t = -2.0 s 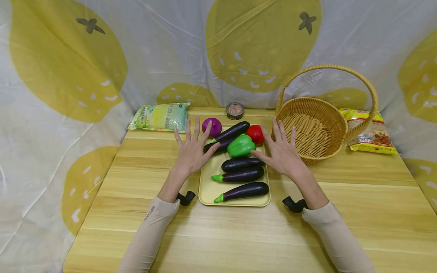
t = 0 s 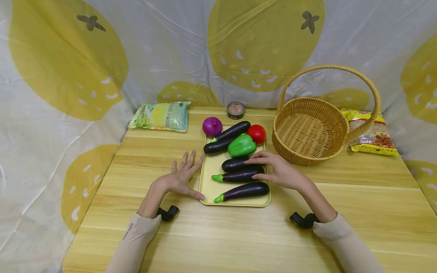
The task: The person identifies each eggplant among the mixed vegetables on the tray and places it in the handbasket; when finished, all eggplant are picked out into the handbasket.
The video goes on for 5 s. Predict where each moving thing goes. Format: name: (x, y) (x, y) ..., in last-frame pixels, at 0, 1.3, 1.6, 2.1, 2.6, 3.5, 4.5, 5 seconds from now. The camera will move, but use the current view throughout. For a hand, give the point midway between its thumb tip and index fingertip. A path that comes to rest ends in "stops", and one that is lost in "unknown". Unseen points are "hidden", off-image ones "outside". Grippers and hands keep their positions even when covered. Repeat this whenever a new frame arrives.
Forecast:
dark purple eggplant: (241, 176) (248, 166) (276, 139) (315, 120) (316, 120) (314, 122) (313, 126) (313, 126)
right hand: (245, 172) (253, 167) (280, 141) (314, 117) (315, 116) (313, 118) (310, 122) (307, 111)

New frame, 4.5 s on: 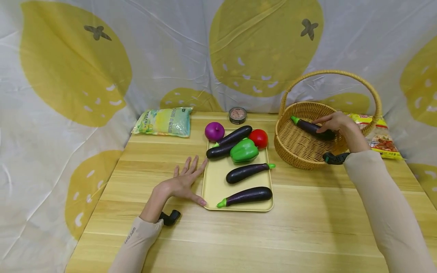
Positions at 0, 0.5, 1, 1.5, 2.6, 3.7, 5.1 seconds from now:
dark purple eggplant: (248, 171) (248, 171) (248, 171) (248, 171) (245, 175) (269, 140) (323, 117)
right hand: (311, 126) (309, 115) (278, 126) (243, 166) (229, 181) (253, 143) (304, 109)

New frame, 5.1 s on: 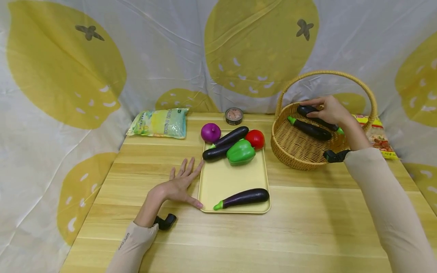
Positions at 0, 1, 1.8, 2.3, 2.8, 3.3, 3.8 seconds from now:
dark purple eggplant: (319, 118) (312, 122) (313, 124) (306, 122) stops
right hand: (301, 109) (295, 116) (296, 112) (280, 122) (255, 169) (244, 201) (244, 202)

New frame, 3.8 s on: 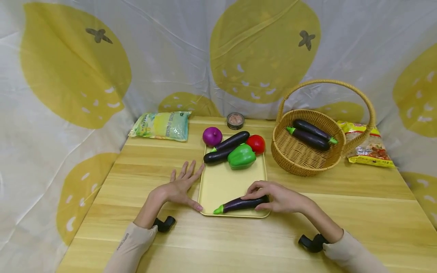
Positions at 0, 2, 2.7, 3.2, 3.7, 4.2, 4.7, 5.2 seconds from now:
dark purple eggplant: (243, 203) (307, 132) (310, 130) (311, 130) (307, 135) (303, 139) (303, 141) (301, 145)
right hand: (244, 205) (308, 130) (310, 128) (311, 128) (306, 131) (302, 138) (302, 141) (302, 144)

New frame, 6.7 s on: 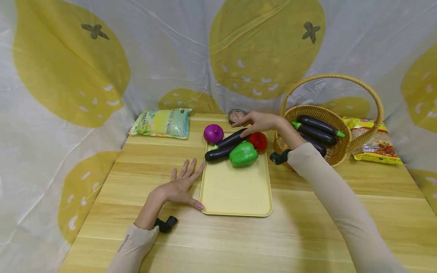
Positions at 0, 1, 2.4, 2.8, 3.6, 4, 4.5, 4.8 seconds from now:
dark purple eggplant: (232, 140) (232, 139) (281, 125) (305, 127) (312, 132) (311, 136) (309, 140) (306, 142)
right hand: (232, 131) (230, 137) (286, 121) (309, 122) (312, 128) (309, 133) (308, 137) (306, 139)

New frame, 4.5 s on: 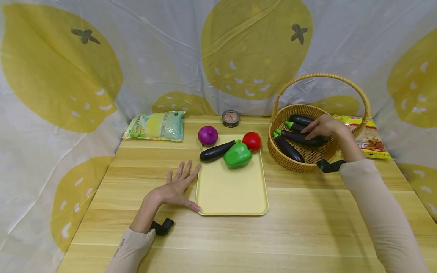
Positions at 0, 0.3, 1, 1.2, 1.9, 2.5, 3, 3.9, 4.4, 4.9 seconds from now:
dark purple eggplant: (218, 152) (218, 152) (218, 152) (218, 152) (218, 152) (218, 152) (218, 152) (214, 152) (210, 146) (243, 124)
right hand: (300, 135) (298, 138) (297, 139) (297, 139) (275, 127) (220, 141) (203, 153) (201, 158) (196, 151) (229, 127)

